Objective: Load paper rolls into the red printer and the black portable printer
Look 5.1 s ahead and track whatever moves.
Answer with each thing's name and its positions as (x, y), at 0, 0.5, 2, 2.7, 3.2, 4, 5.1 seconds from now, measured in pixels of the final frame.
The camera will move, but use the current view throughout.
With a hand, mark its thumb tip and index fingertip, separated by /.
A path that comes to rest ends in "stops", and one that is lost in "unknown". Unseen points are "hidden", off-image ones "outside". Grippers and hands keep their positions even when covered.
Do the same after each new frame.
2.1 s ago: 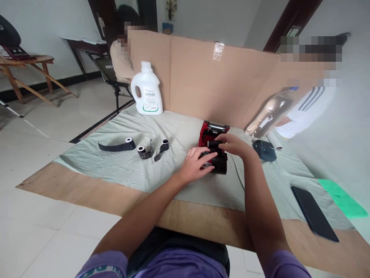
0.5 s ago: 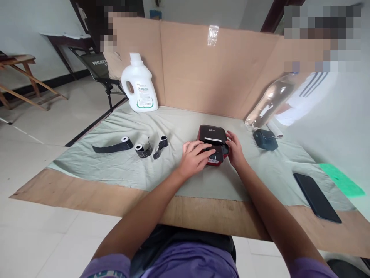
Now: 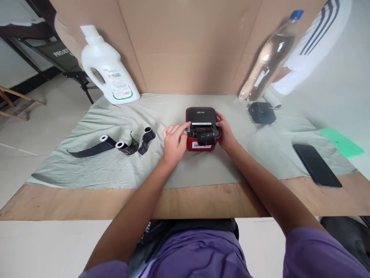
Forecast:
red printer with black lid: (201, 129) (203, 131) (122, 108) stops
black portable printer: (262, 113) (262, 113) (262, 113) (263, 113) (239, 119) (198, 130) (199, 130)
left hand: (184, 131)/(192, 124) (190, 131)/(188, 120) (105, 103)/(108, 102) (199, 165)/(204, 151) (199, 167)/(203, 153) (190, 153)/(196, 147) unknown
right hand: (214, 119)/(211, 111) (215, 135)/(211, 124) (128, 112)/(128, 104) (256, 116)/(273, 113) unknown

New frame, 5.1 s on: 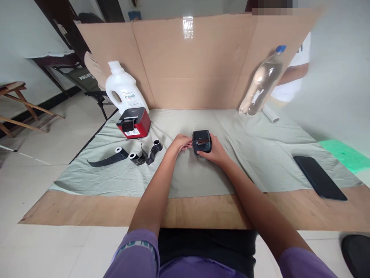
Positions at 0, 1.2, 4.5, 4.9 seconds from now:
black paper roll: (156, 147) (156, 147) (156, 147) (164, 142)
black paper roll: hidden (204, 142) (132, 152) (118, 165)

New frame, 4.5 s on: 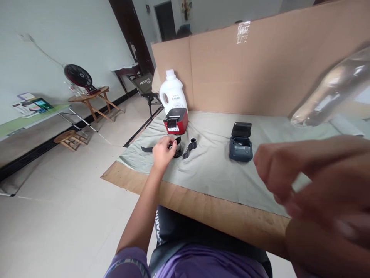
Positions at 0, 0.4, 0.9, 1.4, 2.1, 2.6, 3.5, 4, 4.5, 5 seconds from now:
black portable printer: (240, 145) (240, 145) (240, 145) (241, 145) (240, 143) (240, 143) (240, 148) (264, 136) (317, 138) (323, 141)
black paper roll: (192, 144) (200, 142) (239, 143) (240, 146) (239, 145) (240, 146) hidden hidden hidden hidden
black paper roll: (172, 145) (161, 153) stops
left hand: (176, 143)/(175, 143) (202, 142)/(204, 137) (244, 139)/(232, 127) (238, 157)/(239, 147) (238, 156)/(238, 148) (240, 158)/(241, 151) (232, 147)/(228, 140) (260, 132)/(256, 135) (315, 132)/(303, 132) (294, 134)/(287, 132)

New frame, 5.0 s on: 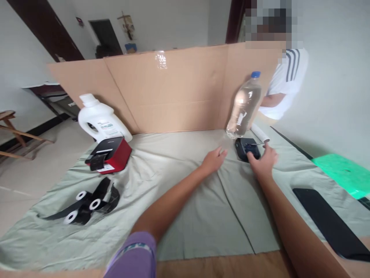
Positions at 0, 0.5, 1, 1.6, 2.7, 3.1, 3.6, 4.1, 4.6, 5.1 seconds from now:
red printer with black lid: (110, 156) (110, 156) (109, 155) (173, 170) (174, 173) (172, 174) (170, 176) (171, 176) (170, 177) (167, 172)
left hand: (225, 150)/(222, 146) (90, 155)/(92, 156) (95, 155)/(101, 150) (161, 179)/(157, 161) (162, 185)/(156, 164) (161, 186)/(154, 165) (150, 184)/(157, 181) (154, 185)/(157, 183) (152, 182)/(157, 181) (153, 184)/(158, 179)
right hand: (248, 153)/(262, 144) (154, 159)/(154, 156) (105, 166)/(117, 141) (170, 188)/(183, 159) (173, 193)/(190, 162) (172, 193)/(187, 162) (171, 194)/(183, 166) (173, 194)/(183, 170) (174, 193)/(183, 166) (175, 166)/(170, 168)

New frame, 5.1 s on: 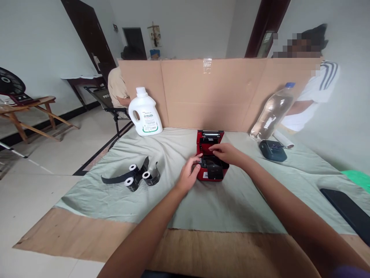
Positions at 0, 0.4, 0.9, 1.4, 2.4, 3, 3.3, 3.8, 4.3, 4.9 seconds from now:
red printer with black lid: (210, 157) (211, 157) (209, 160) (210, 154) (212, 165) (216, 158) stops
black paper roll: (210, 160) (210, 155) (171, 134) (156, 149) (162, 150) stops
black paper roll: (131, 184) (131, 184) (131, 184) (131, 184) (190, 136) (208, 157) (206, 156) (208, 146) (209, 150) (212, 160)
left hand: (199, 164)/(201, 161) (199, 165)/(203, 160) (199, 165)/(203, 160) (201, 167)/(203, 158) (198, 166)/(202, 158) (199, 159)/(203, 147) (202, 160)/(200, 145) (208, 151)/(206, 137) (211, 159)/(203, 142) (211, 176)/(214, 165)
right hand: (216, 153)/(210, 155) (212, 157)/(208, 156) (172, 135)/(174, 132) (160, 151)/(162, 145) (193, 138)/(188, 135) (211, 149)/(206, 151) (208, 148)/(206, 151) (208, 148)/(209, 146) (213, 151)/(213, 153) (212, 157)/(207, 155)

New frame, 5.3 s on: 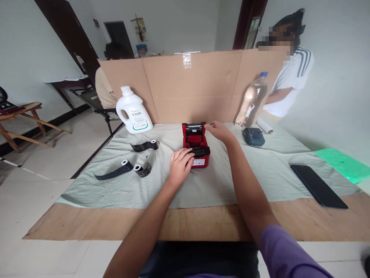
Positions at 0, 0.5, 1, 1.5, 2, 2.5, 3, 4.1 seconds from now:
black paper roll: (152, 144) (152, 144) (152, 144) (152, 144) (152, 144) (152, 144) (153, 145) (142, 168)
left hand: (192, 158)/(195, 155) (187, 156)/(188, 149) (185, 155)/(186, 147) (185, 156)/(185, 146) (182, 148)/(179, 140) (186, 147)/(186, 137) (161, 143)/(163, 136) (129, 159)/(129, 156)
right hand: (203, 127)/(204, 128) (205, 142)/(204, 132) (205, 145)/(201, 134) (207, 141)/(203, 136) (206, 143)/(204, 136) (205, 142)/(203, 135) (206, 142)/(204, 137) (207, 144)/(205, 138)

